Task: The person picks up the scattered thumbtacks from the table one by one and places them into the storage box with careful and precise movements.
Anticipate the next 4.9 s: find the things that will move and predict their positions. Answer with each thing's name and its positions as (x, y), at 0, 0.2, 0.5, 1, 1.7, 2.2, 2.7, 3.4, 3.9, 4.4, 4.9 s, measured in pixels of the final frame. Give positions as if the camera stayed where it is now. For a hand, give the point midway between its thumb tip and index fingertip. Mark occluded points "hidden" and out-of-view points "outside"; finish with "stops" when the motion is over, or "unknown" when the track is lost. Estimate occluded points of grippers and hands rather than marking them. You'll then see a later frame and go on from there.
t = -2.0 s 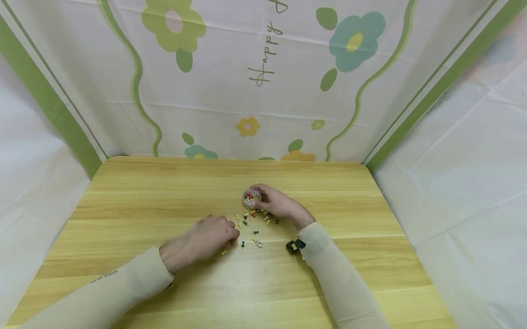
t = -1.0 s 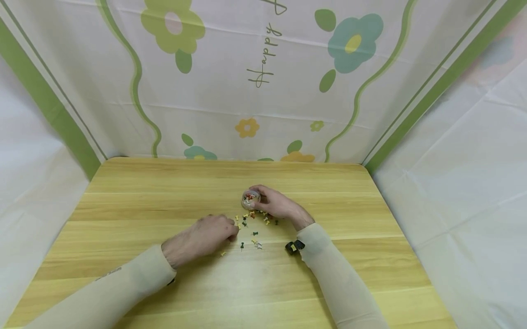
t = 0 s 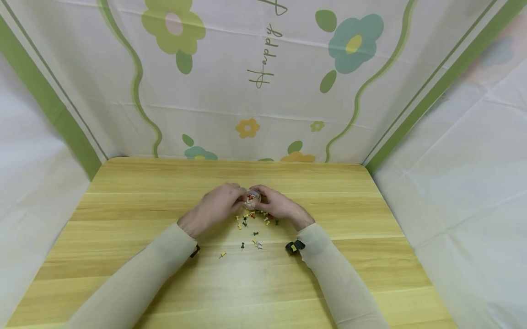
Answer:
left hand: (242, 204) (245, 200) (248, 198) (245, 206) (233, 241) (222, 255) (224, 251) (238, 224) (246, 204) (249, 196) (246, 197)

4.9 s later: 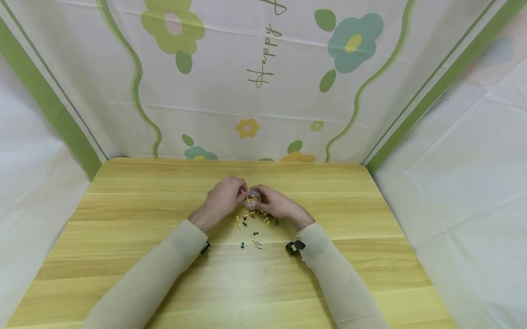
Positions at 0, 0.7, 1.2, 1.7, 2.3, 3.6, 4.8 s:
left hand: (245, 196) (245, 220) (244, 239) (239, 245) (245, 231) (248, 196) (240, 216)

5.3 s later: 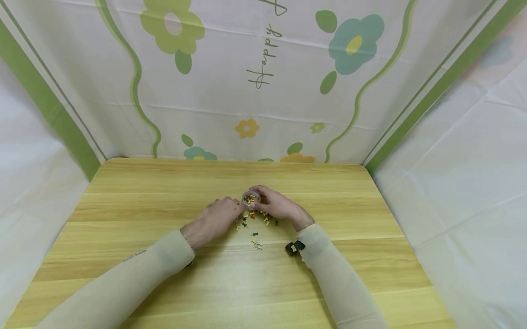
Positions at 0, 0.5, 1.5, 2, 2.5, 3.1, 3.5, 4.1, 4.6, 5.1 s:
left hand: (237, 217) (241, 214) (248, 198) (249, 200) (247, 206) (241, 227) (240, 228) (242, 221) (245, 208) (246, 197)

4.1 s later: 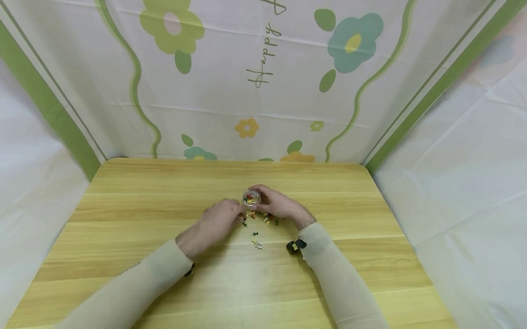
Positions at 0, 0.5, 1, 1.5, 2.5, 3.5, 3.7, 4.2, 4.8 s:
left hand: (242, 221) (245, 207) (246, 196) (242, 196) (243, 221) (244, 217) (245, 212) (248, 200) (249, 198)

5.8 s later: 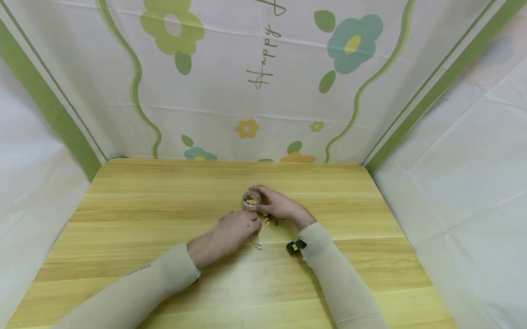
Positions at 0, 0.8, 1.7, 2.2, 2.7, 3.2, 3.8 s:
left hand: (255, 235) (251, 243) (248, 221) (246, 203) (247, 196) (249, 195) (255, 210)

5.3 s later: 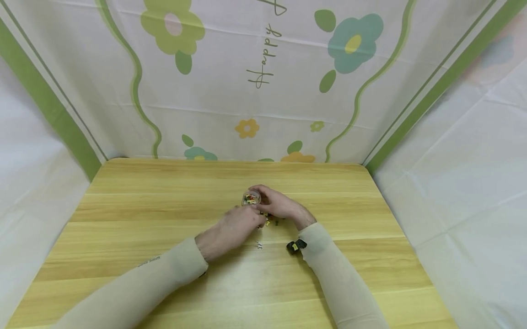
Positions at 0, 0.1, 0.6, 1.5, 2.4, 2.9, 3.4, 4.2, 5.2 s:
left hand: (257, 229) (257, 226) (255, 210) (250, 197) (253, 207) (259, 231) (261, 246) (260, 245) (256, 216)

